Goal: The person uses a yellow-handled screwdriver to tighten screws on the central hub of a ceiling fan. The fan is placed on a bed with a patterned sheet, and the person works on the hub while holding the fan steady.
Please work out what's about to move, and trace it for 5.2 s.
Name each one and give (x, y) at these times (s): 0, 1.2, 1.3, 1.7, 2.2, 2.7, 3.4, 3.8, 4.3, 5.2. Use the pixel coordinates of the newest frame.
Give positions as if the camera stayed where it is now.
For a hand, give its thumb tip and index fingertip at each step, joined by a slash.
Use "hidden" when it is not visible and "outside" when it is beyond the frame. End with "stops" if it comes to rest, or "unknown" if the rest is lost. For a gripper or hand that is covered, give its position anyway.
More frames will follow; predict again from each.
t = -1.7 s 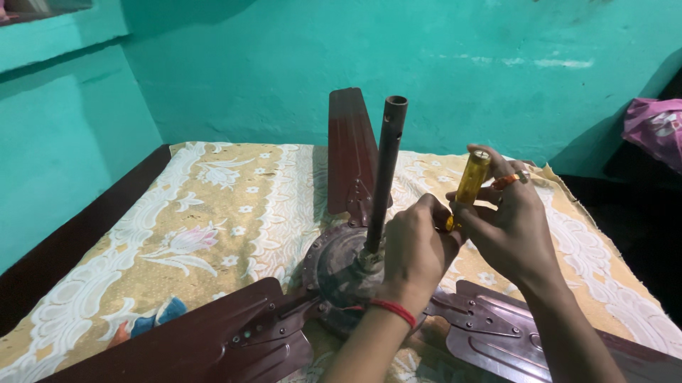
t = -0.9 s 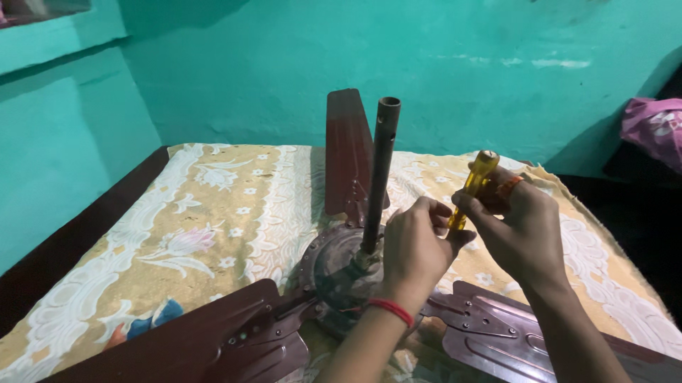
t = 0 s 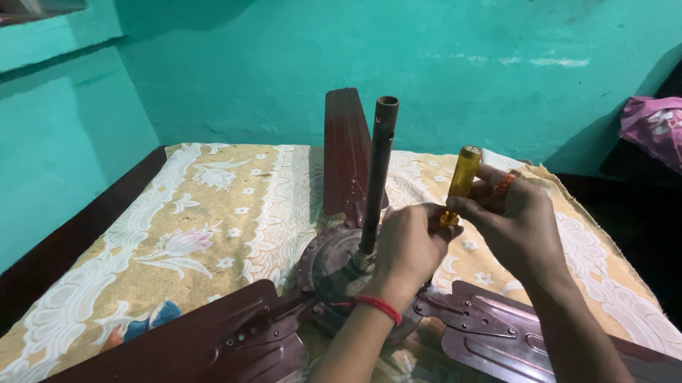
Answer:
right hand: (455, 201)/(462, 166) (450, 197)/(465, 162) (455, 198)/(467, 165) (454, 197)/(461, 162) (455, 198)/(457, 174) (446, 194)/(454, 184) (455, 195)/(472, 195) (454, 194)/(478, 195) (449, 196)/(477, 196) (447, 198)/(466, 192)

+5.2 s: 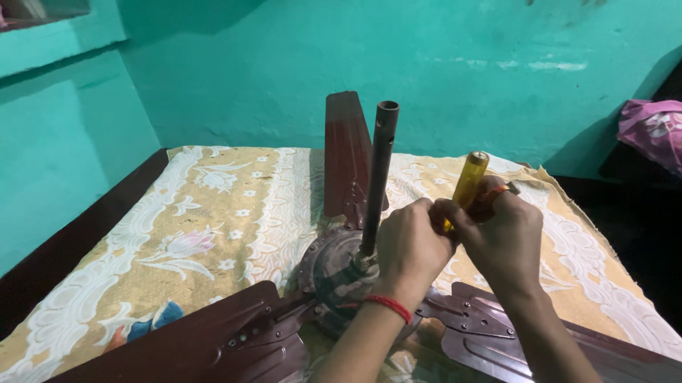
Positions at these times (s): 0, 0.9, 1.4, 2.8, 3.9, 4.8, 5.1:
yellow-handled screwdriver: (449, 223) (449, 219) (451, 220) (449, 226) (443, 241) stops
left hand: (452, 223)/(444, 218) (465, 226)/(441, 205) (461, 226)/(442, 225) (451, 238)/(444, 225) (446, 251)/(439, 235) (441, 250)/(437, 240) (447, 252)/(440, 240)
right hand: (446, 203)/(465, 197) (452, 195)/(458, 191) (449, 201)/(460, 193) (452, 245)/(445, 214) (453, 263)/(439, 229) (444, 275)/(440, 203) (434, 227)/(450, 219)

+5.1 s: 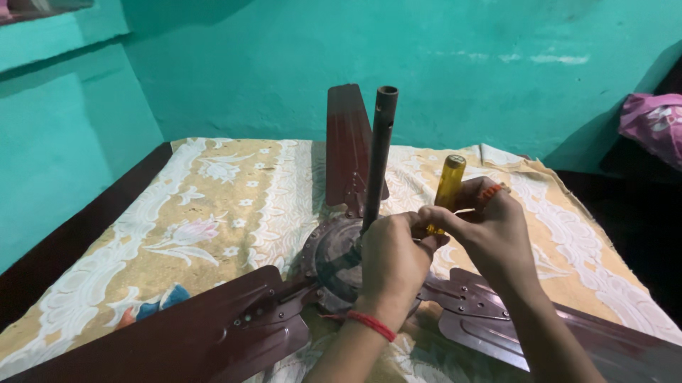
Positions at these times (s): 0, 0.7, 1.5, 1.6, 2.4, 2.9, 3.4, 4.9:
yellow-handled screwdriver: (436, 227) (439, 229) (439, 225) (438, 224) (450, 231) stops
left hand: (441, 235)/(435, 224) (449, 236)/(442, 226) (453, 235)/(435, 230) (452, 235)/(433, 228) (448, 239)/(452, 228) (449, 248)/(451, 237) (455, 243)/(445, 227) (403, 306)/(415, 263)
right hand: (429, 210)/(445, 204) (438, 210)/(450, 209) (446, 210)/(436, 190) (444, 207)/(438, 192) (469, 154)/(466, 177) (475, 151)/(475, 191) (473, 162)/(465, 163) (486, 134)/(488, 157)

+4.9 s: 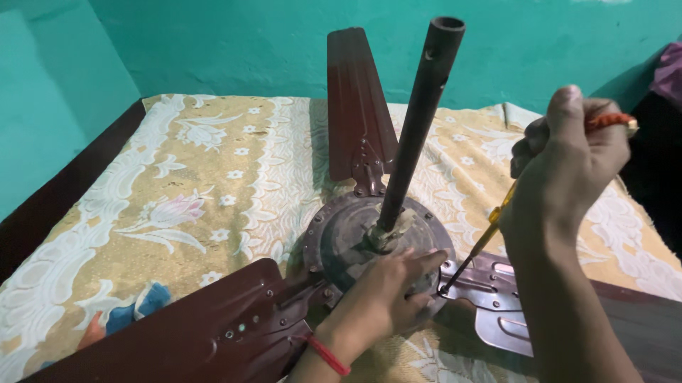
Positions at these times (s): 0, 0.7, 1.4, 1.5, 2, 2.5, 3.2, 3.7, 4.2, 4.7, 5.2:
yellow-handled screwdriver: (498, 215) (527, 217) (512, 220) (509, 219) (506, 222) (501, 223) (472, 230) (503, 228) (502, 230) (517, 225) (504, 225)
left hand: (431, 298)/(446, 248) (440, 314)/(433, 253) (438, 311)/(432, 254) (438, 311)/(430, 256) (437, 310)/(429, 257) (437, 310)/(429, 258) (437, 309)/(432, 260) (438, 312)/(433, 265) (440, 306)/(434, 263) (437, 309)/(434, 264) (441, 302)/(436, 261)
right hand: (575, 85)/(571, 118) (623, 142)/(592, 169) (617, 121)/(582, 167) (612, 124)/(575, 166) (606, 127)/(569, 174) (591, 137)/(557, 182) (515, 120)/(515, 146) (606, 133)/(562, 165) (577, 135)/(574, 169) (577, 111)/(597, 158) (540, 129)/(555, 159)

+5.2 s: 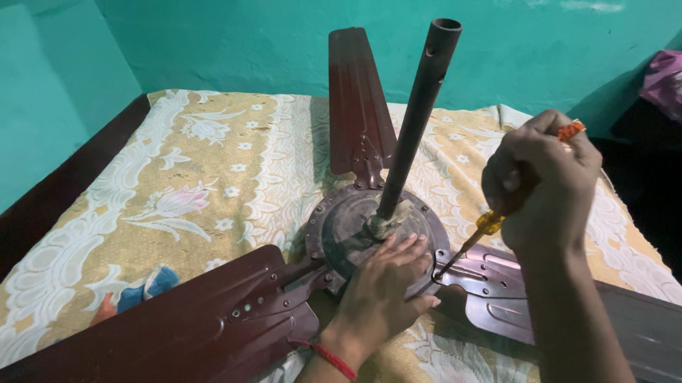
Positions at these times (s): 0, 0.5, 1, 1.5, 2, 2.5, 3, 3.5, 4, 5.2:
yellow-handled screwdriver: (489, 222) (500, 223) (513, 217) (491, 215) (510, 214) (510, 217) (508, 221) (496, 217) (493, 216) (498, 211)
left hand: (434, 298)/(429, 260) (500, 272)/(485, 222) (499, 222)/(510, 205) (501, 224)/(502, 201) (493, 232)/(506, 224) (501, 228)/(515, 210) (505, 230)/(509, 214) (487, 227)/(500, 216) (478, 237)/(486, 227) (495, 227)/(501, 211)
right hand: (521, 135)/(534, 162) (553, 125)/(559, 167) (547, 121)/(553, 153) (535, 107)/(548, 153) (576, 102)/(569, 146) (578, 107)/(570, 152) (567, 119)/(566, 172) (527, 116)/(526, 144) (568, 123)/(544, 135) (578, 138)/(555, 160)

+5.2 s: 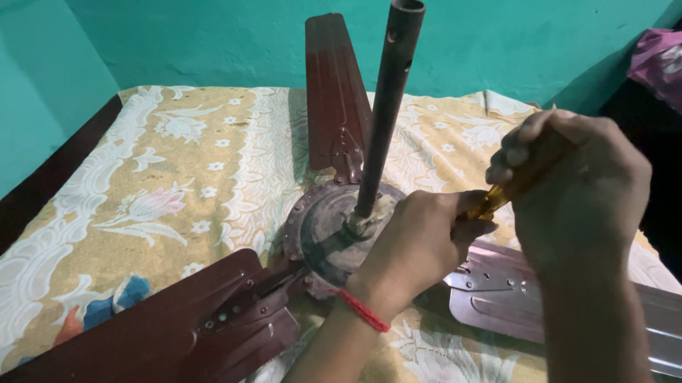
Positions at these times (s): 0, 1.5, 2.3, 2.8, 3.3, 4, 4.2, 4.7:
yellow-handled screwdriver: (488, 205) (493, 207) (477, 209) (495, 218) (490, 220) (481, 215) stops
left hand: (485, 221)/(492, 203) (489, 221)/(490, 211) (500, 223)/(489, 202) (509, 227)/(503, 221) (506, 226)/(494, 227) (488, 230)/(485, 210) (474, 232)/(477, 216) (477, 218)/(475, 214)
right hand: (572, 122)/(548, 148) (558, 103)/(562, 147) (532, 100)/(550, 154) (565, 91)/(546, 155) (558, 97)/(546, 163) (524, 113)/(532, 164) (541, 129)/(545, 170) (529, 98)/(528, 160)

